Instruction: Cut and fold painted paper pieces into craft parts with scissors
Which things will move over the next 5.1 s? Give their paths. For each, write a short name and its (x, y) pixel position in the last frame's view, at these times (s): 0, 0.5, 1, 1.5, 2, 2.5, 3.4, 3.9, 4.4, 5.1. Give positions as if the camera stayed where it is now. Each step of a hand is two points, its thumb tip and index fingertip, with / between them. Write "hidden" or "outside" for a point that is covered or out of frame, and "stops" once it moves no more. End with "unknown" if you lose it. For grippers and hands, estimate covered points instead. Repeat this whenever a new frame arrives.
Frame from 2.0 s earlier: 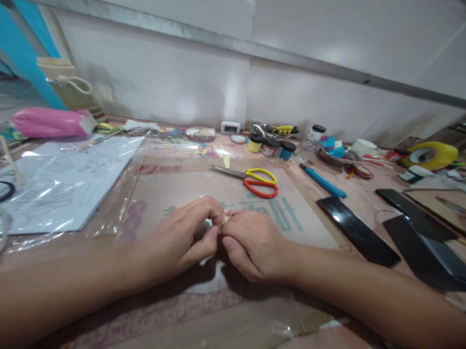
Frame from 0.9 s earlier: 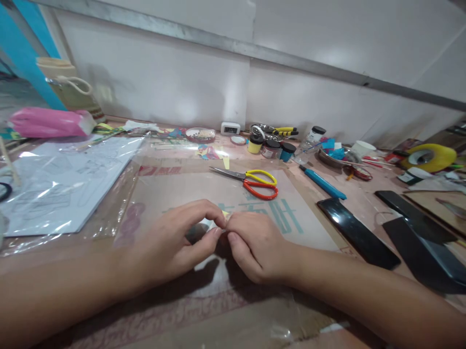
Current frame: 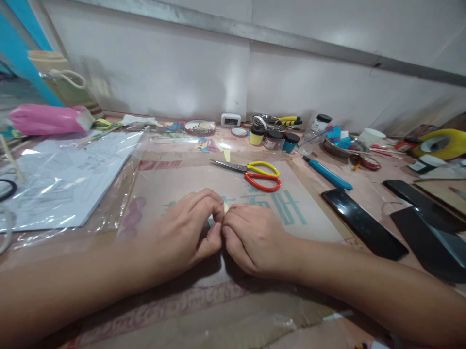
yellow paper strip with red cross motif: (225, 208) (228, 209) (228, 209) (226, 204) (219, 199) (223, 204) (219, 201) (224, 206) hidden hidden
left hand: (215, 222)/(218, 224) (216, 223)/(219, 227) (224, 229)/(226, 227) (219, 220)/(229, 218) (216, 221)/(226, 222) (215, 221)/(219, 225) (217, 227)/(223, 225) (213, 223)/(217, 228) (214, 226)/(216, 230) (225, 231)/(230, 220)
right hand: (225, 229)/(221, 238) (226, 229)/(232, 249) (231, 236)/(237, 253) (231, 223)/(232, 238) (228, 223)/(226, 233) (224, 230)/(223, 238) (227, 228)/(225, 237) (224, 231)/(221, 234) (227, 228)/(228, 244) (230, 230)/(240, 245)

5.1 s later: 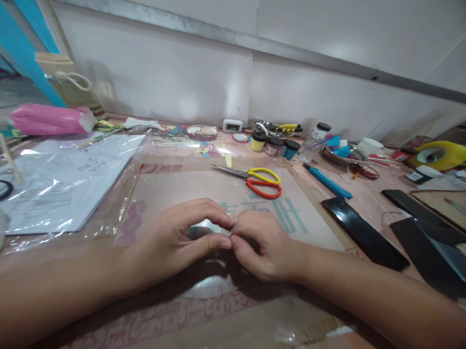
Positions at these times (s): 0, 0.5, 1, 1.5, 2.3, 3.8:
yellow paper strip with red cross motif: hidden hidden (209, 208) (210, 208) (211, 217) (213, 213)
left hand: (228, 240)/(232, 229) (213, 233)/(224, 231) (219, 226)/(226, 218) (217, 223)/(224, 219) (219, 220)/(230, 222) (210, 202)/(211, 208)
right hand: (232, 239)/(242, 255) (236, 220)/(235, 248) (232, 198)/(234, 214) (229, 202)/(233, 213) (229, 209)/(234, 212) (227, 209)/(231, 196)

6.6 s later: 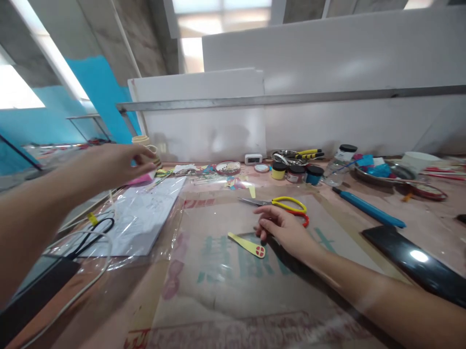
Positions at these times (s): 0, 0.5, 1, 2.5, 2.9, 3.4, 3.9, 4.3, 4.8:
yellow paper strip with red cross motif: (248, 245) (248, 245) (248, 245) (263, 246) (266, 251) (272, 250) (277, 253) stops
left hand: (159, 166)/(152, 161) (254, 209)/(242, 218) (254, 217)/(248, 224) (242, 199)/(238, 206) (245, 201)/(241, 208) (245, 201)/(241, 209) stops
right hand: (257, 222)/(253, 214) (262, 225)/(258, 214) (269, 218)/(257, 202) (266, 251)/(257, 252) (283, 253)/(266, 250) (293, 249)/(280, 255) (290, 251)/(283, 260) (295, 252)/(284, 259) (296, 263)/(280, 260)

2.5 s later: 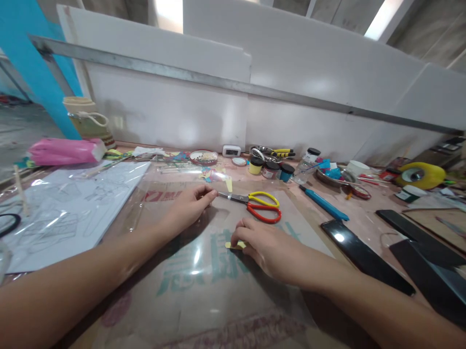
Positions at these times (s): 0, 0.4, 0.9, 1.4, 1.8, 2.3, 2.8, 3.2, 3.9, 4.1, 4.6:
yellow paper strip with red cross motif: (239, 245) (242, 249) (248, 248) (253, 251) (253, 253) (254, 254) (261, 246) (239, 222) (236, 221) (239, 220) (237, 227)
left hand: (220, 194)/(215, 201) (223, 196)/(217, 203) (223, 196)/(217, 205) (222, 197)/(217, 206) (225, 197)/(218, 206) (224, 199)/(219, 207) (226, 202)/(221, 210) (231, 211)/(226, 220) (233, 214)/(228, 223) (234, 216)/(230, 224) (233, 221)/(232, 223)
right hand: (242, 250)/(233, 251) (258, 250)/(242, 248) (269, 246)/(256, 252) (265, 248)/(258, 257) (270, 249)/(259, 256) (271, 260)/(255, 258) (248, 231)/(249, 238) (238, 212)/(244, 214) (239, 211)/(240, 213) (238, 213)/(246, 212) (238, 214)/(241, 215)

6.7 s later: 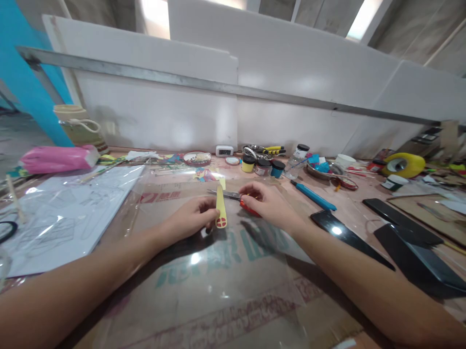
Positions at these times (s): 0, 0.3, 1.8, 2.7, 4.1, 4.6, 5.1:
yellow paper strip with red cross motif: (221, 207) (218, 202) (227, 232) (220, 198) (222, 201) (228, 220) (224, 209)
left hand: (221, 215)/(220, 221) (223, 204)/(217, 214) (228, 231)/(217, 240) (224, 203)/(221, 210) (215, 201)/(216, 190) (227, 214)/(225, 220) (224, 208)/(225, 211)
right hand: (243, 196)/(239, 195) (258, 204)/(247, 197) (234, 200)/(232, 214) (232, 215)/(231, 213) (235, 209)/(235, 207) (239, 213)/(232, 215) (241, 202)/(237, 211)

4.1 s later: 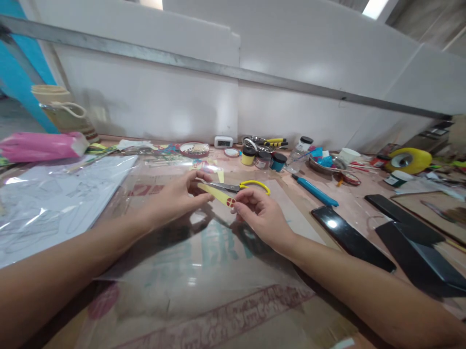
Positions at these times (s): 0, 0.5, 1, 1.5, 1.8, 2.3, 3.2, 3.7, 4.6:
yellow paper strip with red cross motif: (219, 195) (225, 216) (221, 204) (218, 201) hidden hidden hidden hidden hidden
left hand: (212, 195)/(213, 183) (224, 210)/(222, 216) (221, 203)/(223, 206) (216, 202)/(220, 204) (221, 209)/(220, 209) (214, 208)/(220, 213) (226, 217)/(228, 216) (226, 218)/(231, 218) (226, 216)/(233, 217)
right hand: (233, 204)/(234, 201) (238, 209)/(230, 211) (240, 197)/(235, 207) (239, 204)/(235, 204) (232, 219)/(228, 216) (228, 211)/(229, 216) (225, 218)/(231, 220) (226, 219)/(232, 219) (227, 214)/(233, 217)

